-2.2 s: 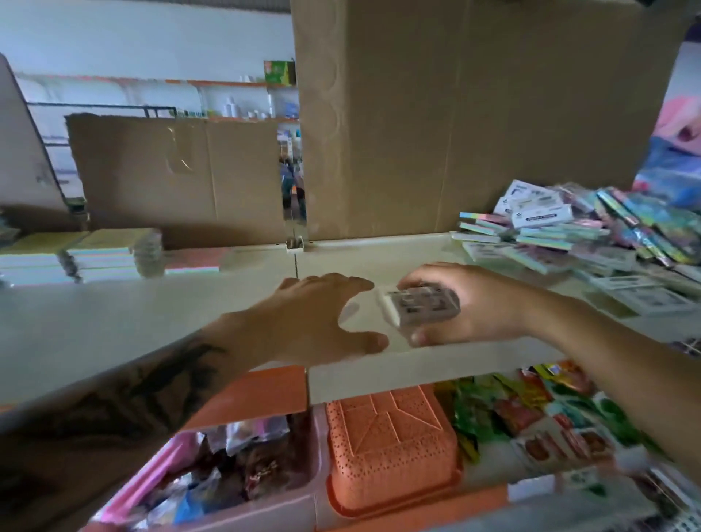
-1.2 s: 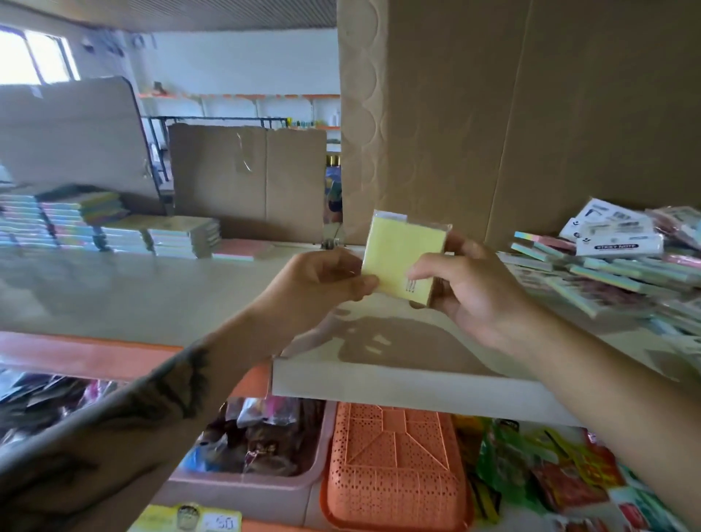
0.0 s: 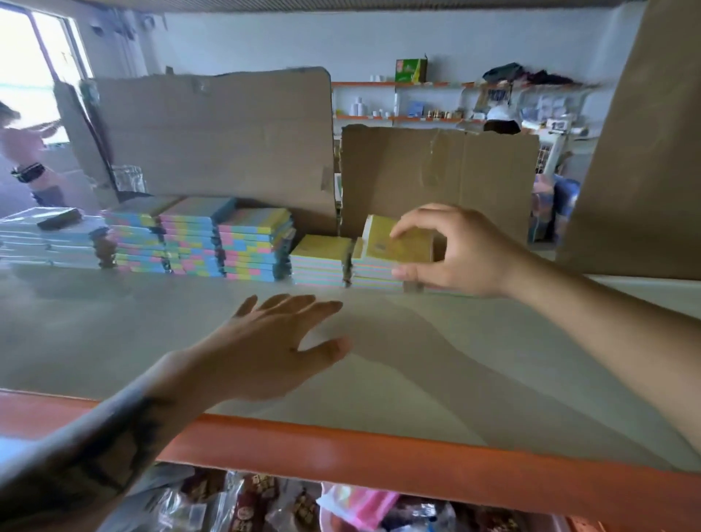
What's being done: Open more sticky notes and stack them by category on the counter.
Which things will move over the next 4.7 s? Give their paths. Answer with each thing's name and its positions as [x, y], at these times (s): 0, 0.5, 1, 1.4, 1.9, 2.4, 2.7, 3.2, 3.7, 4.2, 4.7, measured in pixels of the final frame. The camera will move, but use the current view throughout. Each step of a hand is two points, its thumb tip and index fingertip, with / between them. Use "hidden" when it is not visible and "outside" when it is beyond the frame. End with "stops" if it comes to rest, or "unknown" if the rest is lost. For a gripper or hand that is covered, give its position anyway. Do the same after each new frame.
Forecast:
yellow sticky note pack: [399, 241] [379, 243] stops
pink sticky note pack: hidden hidden hidden hidden outside outside outside [603, 337] [366, 338] [383, 321] [412, 245]
pink sticky note pack: hidden hidden hidden hidden outside outside outside outside [452, 339] [466, 353] [466, 353]
left hand: [347, 342]/[344, 299] [343, 353]/[340, 304] [384, 351]/[373, 307] outside/[668, 309] outside outside outside [583, 363]/[562, 313] [360, 369]/[348, 322] [388, 277]/[364, 320] [370, 255]/[377, 264]
right hand: [390, 273]/[390, 240] [372, 266]/[370, 245] [405, 283]/[392, 225] outside/[691, 286] outside outside outside [699, 320]/[667, 317] [462, 353]/[443, 341] [399, 307]/[388, 302] [422, 254]/[433, 254]

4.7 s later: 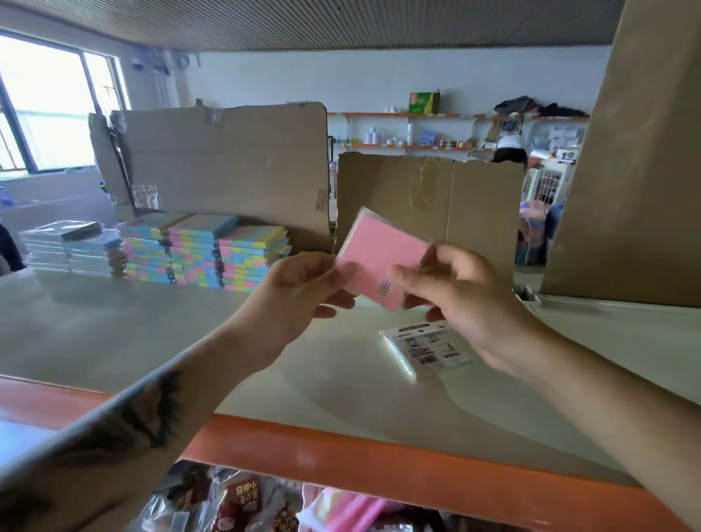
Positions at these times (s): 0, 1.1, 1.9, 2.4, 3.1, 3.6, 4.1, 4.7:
pink sticky note pack: [381, 259] [495, 298] [493, 300] [493, 300] [493, 300] hidden hidden hidden
pink sticky note pack: [425, 350] [431, 345] [427, 330] [438, 307] [436, 278] [460, 307] [497, 295] [493, 297]
left hand: [346, 268]/[354, 277] [444, 372]/[432, 316] [433, 339]/[418, 324] [440, 297]/[402, 322] [406, 286]/[407, 300] [430, 305]/[419, 323] [448, 373]/[433, 321] [449, 375]/[432, 324]
right hand: [390, 267]/[404, 269] [490, 315]/[488, 295] [469, 320]/[456, 289] [451, 315]/[460, 306] [455, 330]/[485, 271] [470, 344]/[451, 289] [490, 317]/[485, 292] [492, 318]/[481, 295]

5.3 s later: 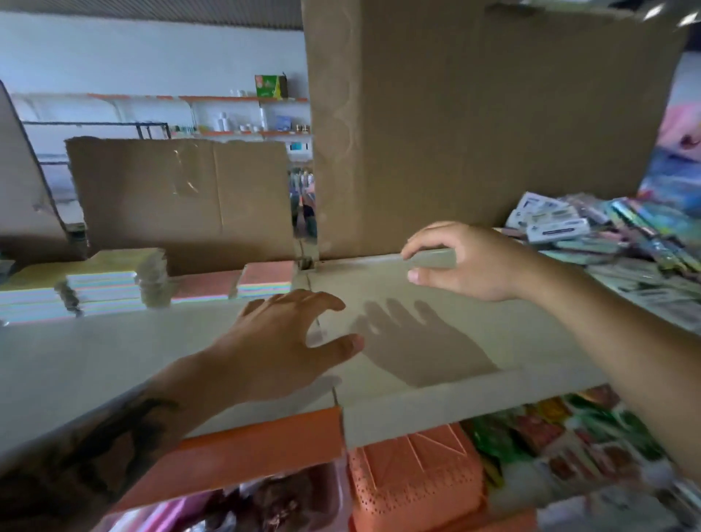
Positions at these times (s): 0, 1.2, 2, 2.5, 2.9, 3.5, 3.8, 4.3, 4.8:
green sticky note pack: hidden [557, 268] [298, 310] [114, 364] [131, 346] [172, 273] [165, 255] [157, 273] [279, 267]
yellow sticky note pack: hidden [635, 298] [372, 298] [237, 328] [260, 343] stops
left hand: [366, 336]/[348, 304] [555, 276]/[530, 266] [311, 328]/[291, 310] [145, 404]/[157, 318] [133, 360]/[143, 339] [152, 296]/[155, 289] [147, 283]/[160, 292] [138, 267]/[143, 285] [248, 236]/[255, 274]
right hand: [407, 275]/[401, 263] [653, 314]/[636, 293] [364, 315]/[370, 301] [193, 356]/[224, 335] [168, 351]/[156, 317] [203, 275]/[205, 271] [202, 281]/[220, 270] [168, 312]/[199, 257] [271, 305]/[276, 249]

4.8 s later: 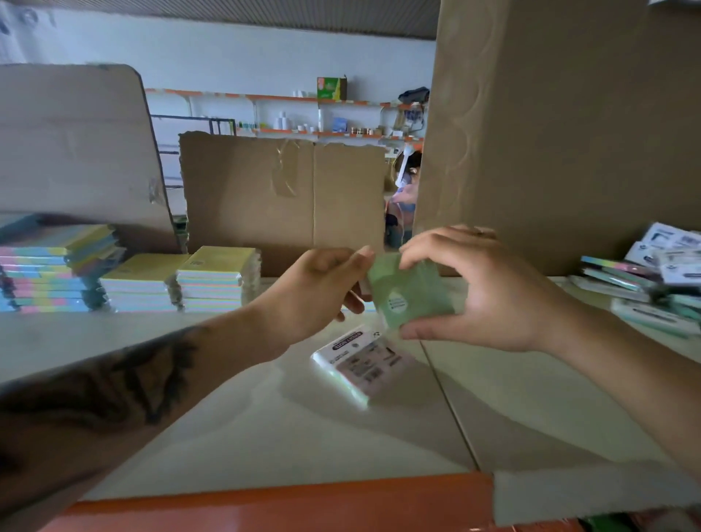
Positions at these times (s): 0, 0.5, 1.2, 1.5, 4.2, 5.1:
green sticky note pack: [410, 292] [449, 295] [440, 293] stops
yellow sticky note pack: [363, 363] [378, 357] [366, 354] [352, 318] [151, 266] [150, 261]
left hand: [367, 252]/[369, 293] [408, 374]/[391, 330] [382, 390]/[374, 310] [355, 298]/[324, 319] [142, 306]/[147, 251] [204, 332]/[209, 259]
right hand: [399, 335]/[400, 270] [431, 311]/[428, 290] [417, 301]/[411, 265] [375, 319]/[361, 300] [222, 411]/[224, 328] [218, 411]/[228, 339]

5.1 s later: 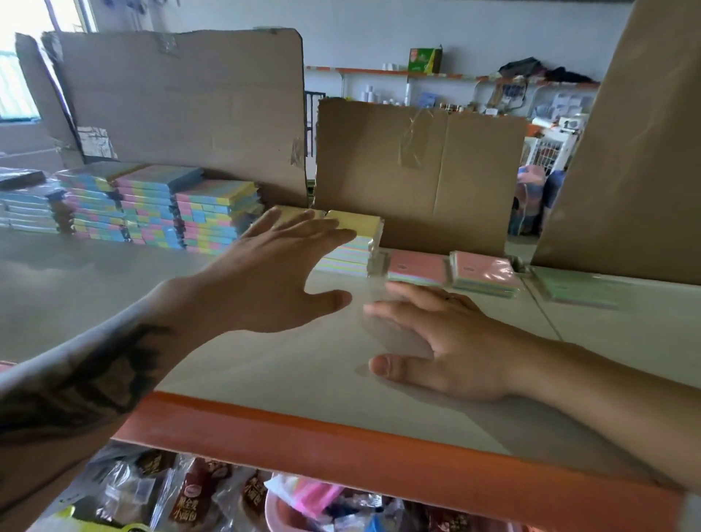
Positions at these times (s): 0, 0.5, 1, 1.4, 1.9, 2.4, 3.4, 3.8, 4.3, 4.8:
blue sticky note pack: hidden outside outside outside outside outside [441, 286] [457, 283] [442, 315] [379, 305]
pink sticky note pack: hidden hidden outside outside outside outside [519, 343] [563, 332] [563, 332] hidden
left hand: [357, 289]/[355, 221] outside/[660, 300] outside outside outside outside [428, 285]/[437, 271] [449, 272]/[442, 274] [464, 297]/[438, 293] [388, 360]/[393, 260]
right hand: [376, 363]/[364, 300] outside outside outside outside outside [520, 362]/[507, 353] [481, 316]/[485, 234] [474, 353]/[469, 279] [398, 367]/[408, 289]

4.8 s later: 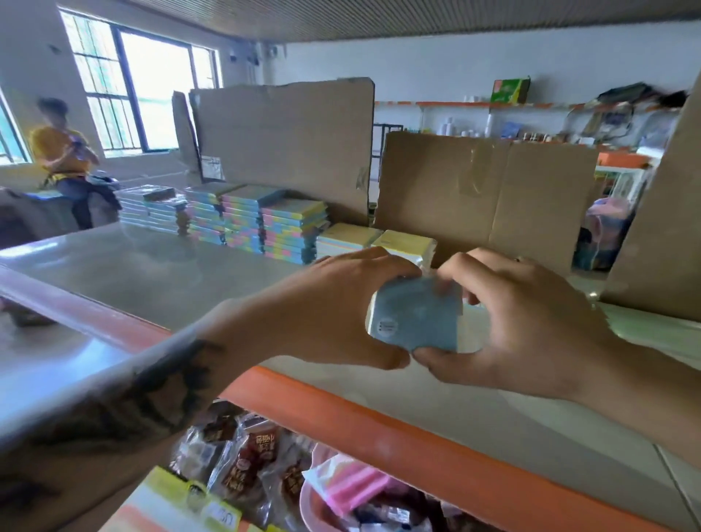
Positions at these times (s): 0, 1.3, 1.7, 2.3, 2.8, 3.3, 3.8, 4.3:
blue sticky note pack: [416, 314] hidden hidden [162, 195] [162, 195] hidden hidden hidden
pink sticky note pack: hidden hidden hidden hidden hidden [587, 383] [586, 365] [557, 318]
right hand: [418, 361]/[437, 297] [122, 267]/[159, 244] [122, 266]/[160, 243] [144, 261]/[195, 238] [351, 340]/[381, 296] [574, 416]/[584, 373] [578, 346]/[579, 336] [559, 331]/[563, 310]

